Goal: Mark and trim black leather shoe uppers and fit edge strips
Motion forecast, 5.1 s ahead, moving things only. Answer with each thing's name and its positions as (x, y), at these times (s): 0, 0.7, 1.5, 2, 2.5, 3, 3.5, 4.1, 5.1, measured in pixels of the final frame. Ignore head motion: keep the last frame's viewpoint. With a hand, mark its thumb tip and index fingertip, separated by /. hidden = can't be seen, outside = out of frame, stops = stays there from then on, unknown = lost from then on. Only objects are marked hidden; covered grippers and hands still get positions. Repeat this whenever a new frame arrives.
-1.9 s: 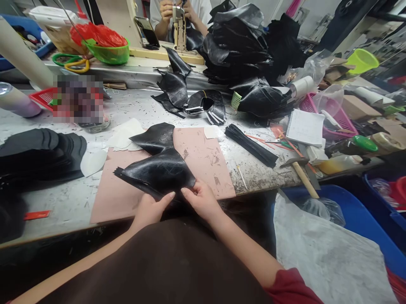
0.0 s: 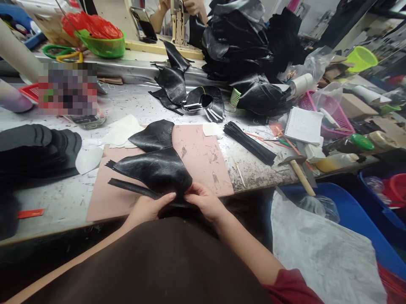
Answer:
black leather shoe upper: (157, 159) (157, 159) (169, 156) (169, 153) (169, 155) (169, 155) (169, 155) (166, 154) (151, 175)
black zipper edge strip: (145, 192) (146, 191) (184, 187) (186, 187) (183, 188) (182, 188) (183, 188) (174, 194) hidden
thin white marking pen: (240, 175) (240, 175) (236, 166) (230, 169) (211, 181) (210, 183) (210, 183) (244, 171) (244, 171)
left hand: (178, 190)/(175, 184) (176, 190)/(172, 186) (181, 211)/(185, 212) (189, 204)/(189, 201) (188, 203)/(189, 201) (189, 202)/(189, 204) (190, 204)/(190, 203) (188, 205)/(192, 201) unknown
right hand: (183, 197)/(183, 193) (184, 191)/(187, 183) (231, 171)/(233, 162) (224, 169)/(221, 171) (208, 181)/(205, 183) (208, 181)/(205, 186) (208, 183)/(205, 187) (210, 188)/(206, 179) (181, 212)/(188, 208)

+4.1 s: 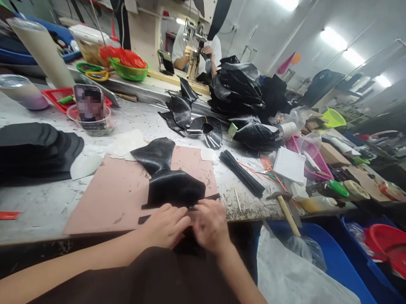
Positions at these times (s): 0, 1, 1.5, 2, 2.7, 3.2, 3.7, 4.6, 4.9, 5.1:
black leather shoe upper: (167, 174) (149, 193) (148, 199) (160, 193) (148, 227) (155, 228) (154, 227) (158, 230) (160, 229) (162, 230)
black zipper edge strip: (166, 216) hidden hidden (57, 178) (152, 177) (159, 192) (159, 192) (164, 190) (164, 195) (165, 197)
right hand: (202, 215)/(200, 204) (171, 237)/(178, 234) (183, 215)/(187, 214) (131, 156)/(126, 159) (143, 207)/(143, 209) (157, 207)/(162, 210) (157, 206)/(162, 209) (160, 208)/(170, 208) (166, 208)/(171, 212) (165, 209)/(171, 214)

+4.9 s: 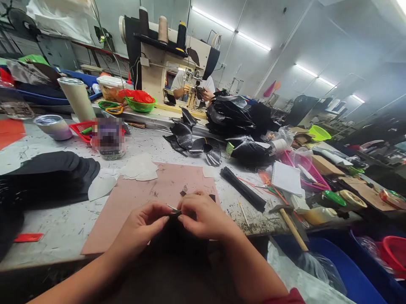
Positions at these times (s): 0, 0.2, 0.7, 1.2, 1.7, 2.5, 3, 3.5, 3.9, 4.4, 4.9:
black leather shoe upper: (176, 238) (178, 239) (181, 242) (180, 246) (185, 237) (188, 233) (186, 233) (187, 233) (180, 234) stops
black zipper edge strip: (179, 207) (180, 208) (179, 216) (177, 222) (192, 214) (184, 203) (184, 204) (189, 199) (189, 195) (195, 196) (196, 195)
left hand: (170, 217)/(172, 214) (172, 222)/(174, 215) (172, 226)/(172, 225) (167, 228)/(172, 230) (170, 221)/(167, 226) (174, 221)/(169, 229) (174, 220)/(172, 224) (175, 222)/(182, 215) (180, 212)/(179, 213) (182, 212)/(186, 210) (185, 207)/(187, 210)
right hand: (181, 219)/(185, 222) (180, 220)/(185, 224) (184, 226)/(188, 227) (180, 225)/(184, 227) (197, 223)/(197, 213) (195, 213)/(193, 209) (195, 212)/(192, 211) (195, 210)/(193, 213) (193, 211)/(194, 213) (194, 210)/(195, 216) (193, 209)/(191, 207)

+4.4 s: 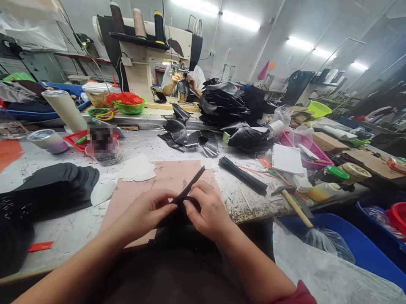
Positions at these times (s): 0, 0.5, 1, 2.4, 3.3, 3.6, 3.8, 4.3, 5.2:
black leather shoe upper: (175, 226) (174, 225) (174, 226) (175, 227) (176, 224) (176, 224) (176, 225) (182, 226) (183, 169)
black zipper edge strip: (188, 188) (189, 188) (188, 184) (180, 191) (184, 189) (185, 189) (184, 191) (177, 198) (152, 127)
left hand: (176, 206)/(182, 203) (179, 200)/(183, 203) (179, 198)/(184, 199) (178, 202)/(181, 206) (181, 200)/(180, 204) (180, 201)/(180, 205) (179, 202)/(180, 206) (173, 203)/(177, 207) (102, 208)/(98, 189)
right hand: (188, 202)/(190, 207) (187, 201)/(185, 200) (187, 200)/(186, 198) (184, 203)/(182, 206) (183, 199)/(185, 203) (183, 197)/(184, 201) (182, 198)/(183, 202) (179, 197)/(180, 195) (178, 121)/(181, 123)

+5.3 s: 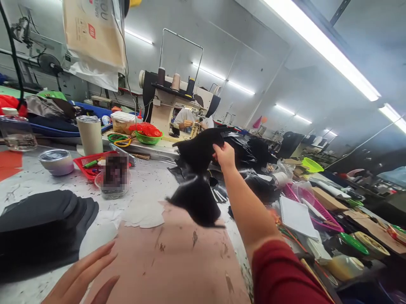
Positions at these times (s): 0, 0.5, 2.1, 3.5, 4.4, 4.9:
black leather shoe upper: (198, 176) (188, 165) stops
black leather shoe upper: (30, 209) (30, 209) (91, 217) (161, 294) stops
right hand: (214, 147)/(214, 147) (165, 216)/(160, 210) (202, 272)/(193, 265) (213, 261)/(213, 258) (213, 252)/(207, 254) (195, 264)/(199, 241)

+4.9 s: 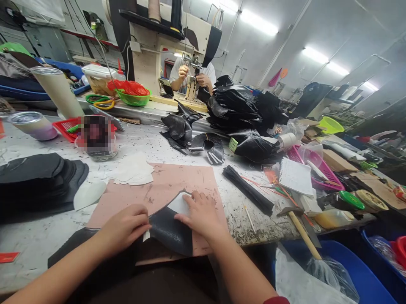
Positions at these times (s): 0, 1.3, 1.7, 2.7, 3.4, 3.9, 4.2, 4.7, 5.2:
black leather shoe upper: (141, 236) (184, 166) stops
white reinforcement patch: (180, 203) (202, 166) stops
white reinforcement patch: hidden (134, 242) (149, 221) (152, 219) (161, 175) stops
bundle of black zipper strips: (248, 190) (248, 190) (248, 190) (248, 190) (243, 181) stops
left hand: (148, 224)/(147, 233) (110, 249)/(113, 250) (130, 226)/(133, 229) (130, 230)/(137, 228) (165, 185)/(157, 186) (228, 190)/(228, 189) (237, 192)/(234, 184) (241, 194)/(239, 184) (242, 192)/(242, 180)
right hand: (176, 215)/(183, 198) (138, 235)/(146, 235) (158, 215)/(154, 212) (155, 227)/(159, 205) (244, 179)/(241, 177) (241, 178)/(240, 175) (242, 176)/(240, 177) (245, 174)/(242, 175) (245, 176)/(245, 176)

